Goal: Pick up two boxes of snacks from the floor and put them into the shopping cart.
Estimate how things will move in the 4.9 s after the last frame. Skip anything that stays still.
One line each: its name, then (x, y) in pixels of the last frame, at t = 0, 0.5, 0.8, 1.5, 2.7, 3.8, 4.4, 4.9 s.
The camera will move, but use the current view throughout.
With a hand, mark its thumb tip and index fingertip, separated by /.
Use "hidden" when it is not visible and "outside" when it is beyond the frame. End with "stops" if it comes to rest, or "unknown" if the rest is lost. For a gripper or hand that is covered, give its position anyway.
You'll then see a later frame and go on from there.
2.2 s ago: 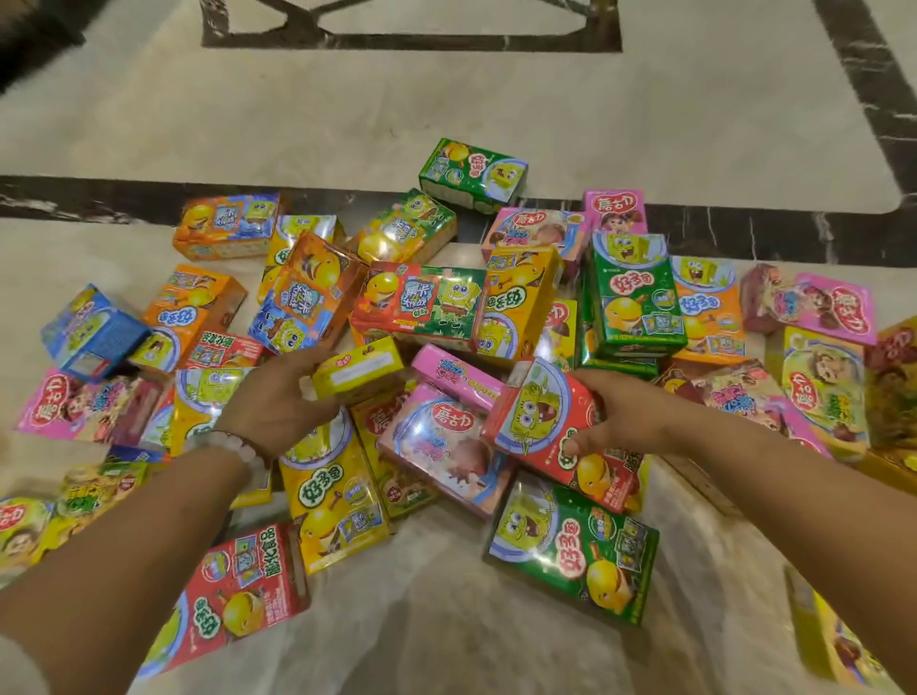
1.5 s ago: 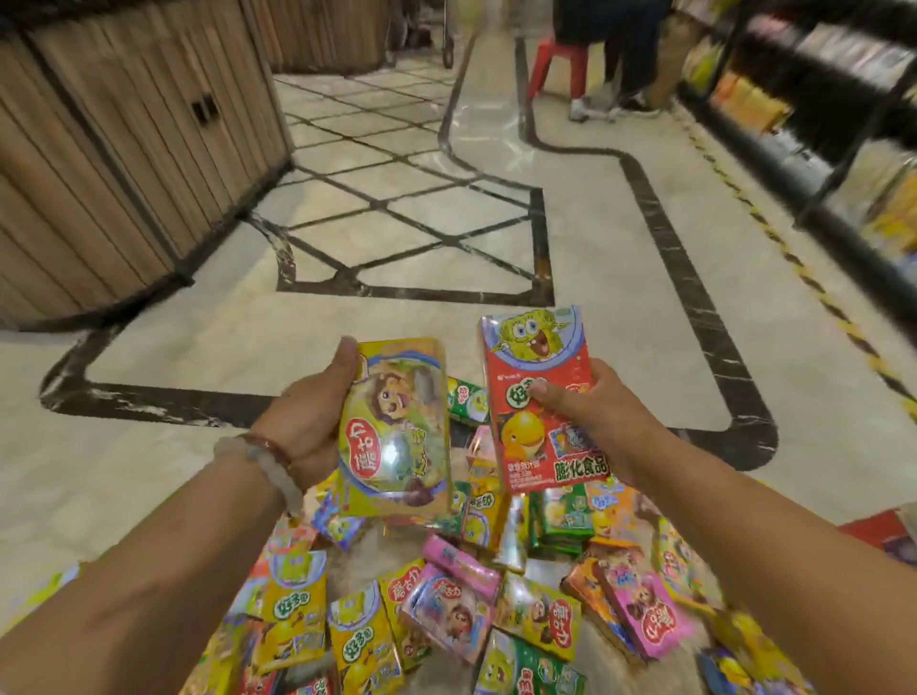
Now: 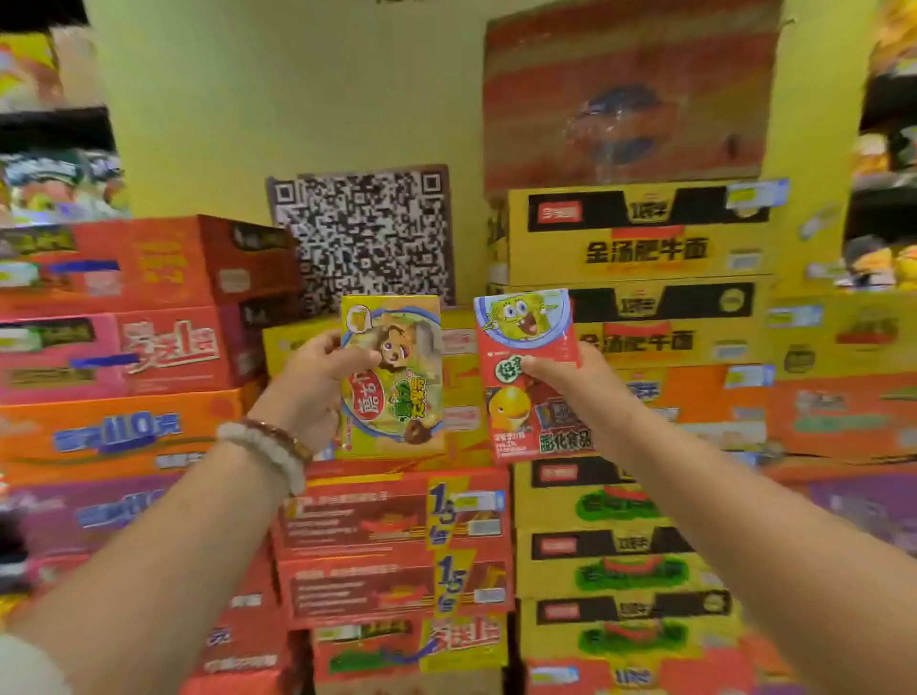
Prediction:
yellow mushroom biscuit box with blue ring: (391, 375) (836, 353) outside outside outside outside outside outside
red SpongeBob snack box: (534, 375) outside outside outside outside outside outside outside
left hand: (385, 358)/(384, 343) (849, 329)/(830, 316) outside outside outside outside outside outside
right hand: (514, 358)/(528, 349) outside outside outside outside outside outside outside

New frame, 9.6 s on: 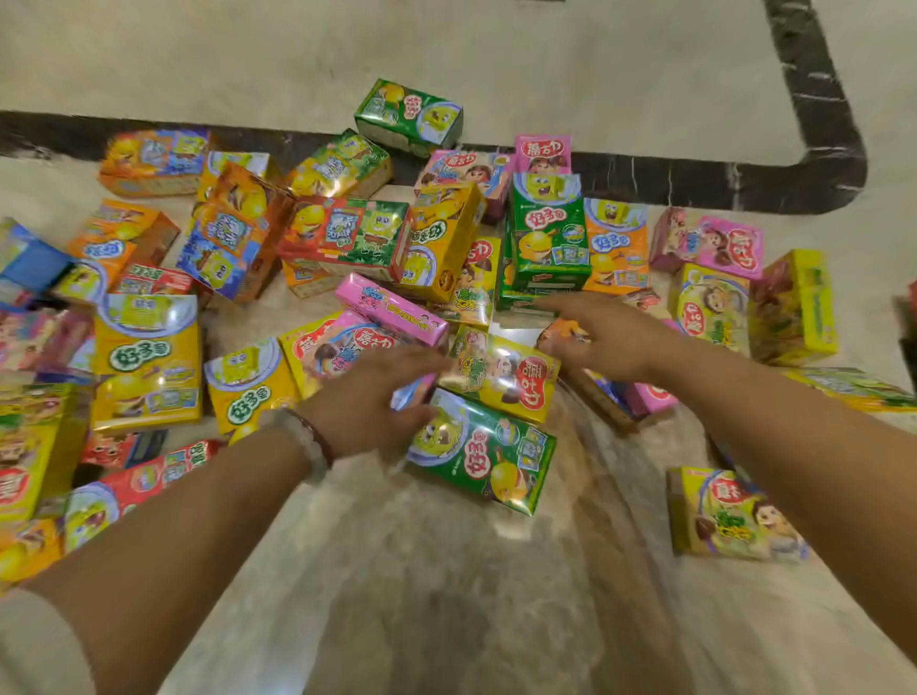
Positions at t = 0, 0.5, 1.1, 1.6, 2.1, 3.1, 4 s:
green SpongeBob snack box: (480, 450) (489, 456) (447, 493) (487, 327) hidden hidden hidden
yellow mushroom biscuit box: (502, 373) (498, 377) (521, 456) (617, 315) hidden hidden hidden
left hand: (441, 410)/(452, 361) (458, 505)/(486, 476) (449, 474)/(417, 464) (499, 311)/(464, 285) unknown
right hand: (540, 342)/(532, 292) (507, 411)/(522, 346) (510, 429)/(529, 437) (597, 280)/(605, 281) unknown

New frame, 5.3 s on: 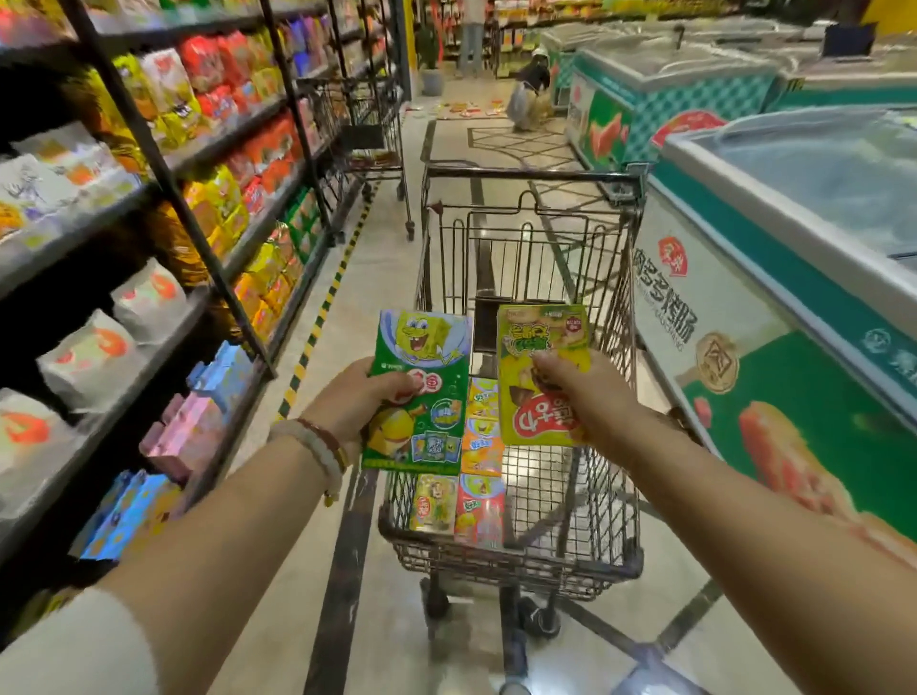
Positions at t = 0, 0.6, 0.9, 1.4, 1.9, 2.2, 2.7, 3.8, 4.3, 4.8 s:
green SpongeBob snack box: (418, 391) (461, 380) (457, 381) (456, 400) (451, 385) (451, 382) (451, 386) (452, 379) (452, 379) hidden
yellow mushroom biscuit box: (545, 374) (519, 399) (507, 419) (498, 426) (486, 405) (486, 401) (487, 402) (484, 300) hidden hidden
left hand: (421, 380)/(425, 370) (461, 371)/(433, 369) (459, 376)/(438, 371) (457, 396)/(449, 392) (461, 397)/(450, 388) (461, 395)/(448, 383) (463, 404)/(449, 391) (392, 150)/(390, 125) unknown
right hand: (531, 350)/(532, 357) (507, 365)/(513, 381) (502, 393)/(505, 400) (495, 401)/(512, 404) (488, 403)/(498, 391) (488, 408)/(497, 383) (492, 408)/(495, 387) (452, 180)/(436, 155) (39, 75)/outside unknown

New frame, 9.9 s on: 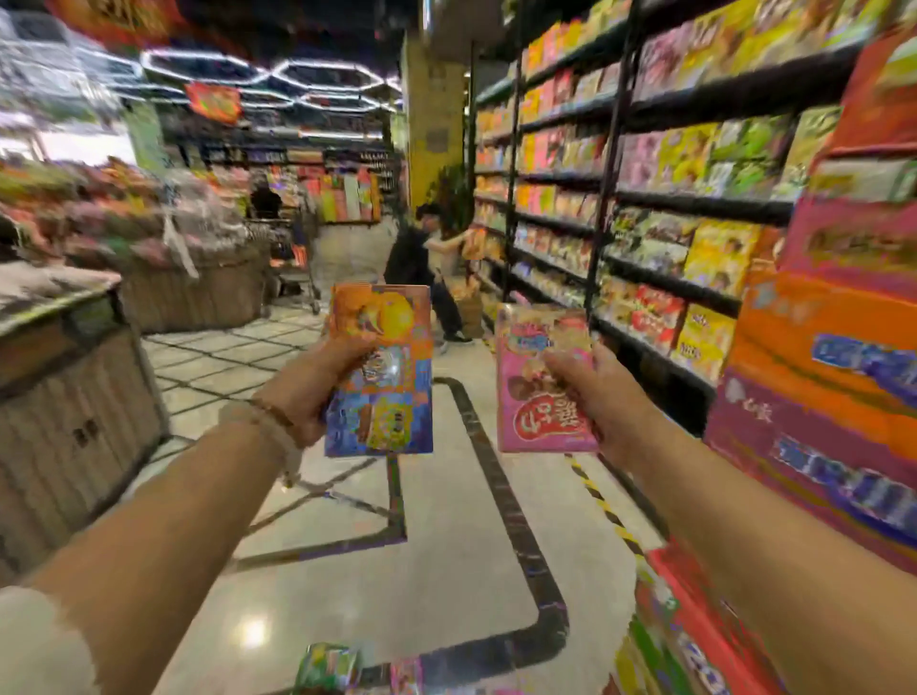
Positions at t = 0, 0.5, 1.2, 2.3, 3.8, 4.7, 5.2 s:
orange and blue SpongeBob snack box: (380, 370) (576, 268) hidden hidden hidden hidden hidden
pink mushroom biscuit box: (546, 378) outside hidden hidden hidden hidden hidden
left hand: (394, 339)/(404, 337) (672, 147)/(720, 192) unknown
right hand: (541, 358)/(540, 348) outside unknown

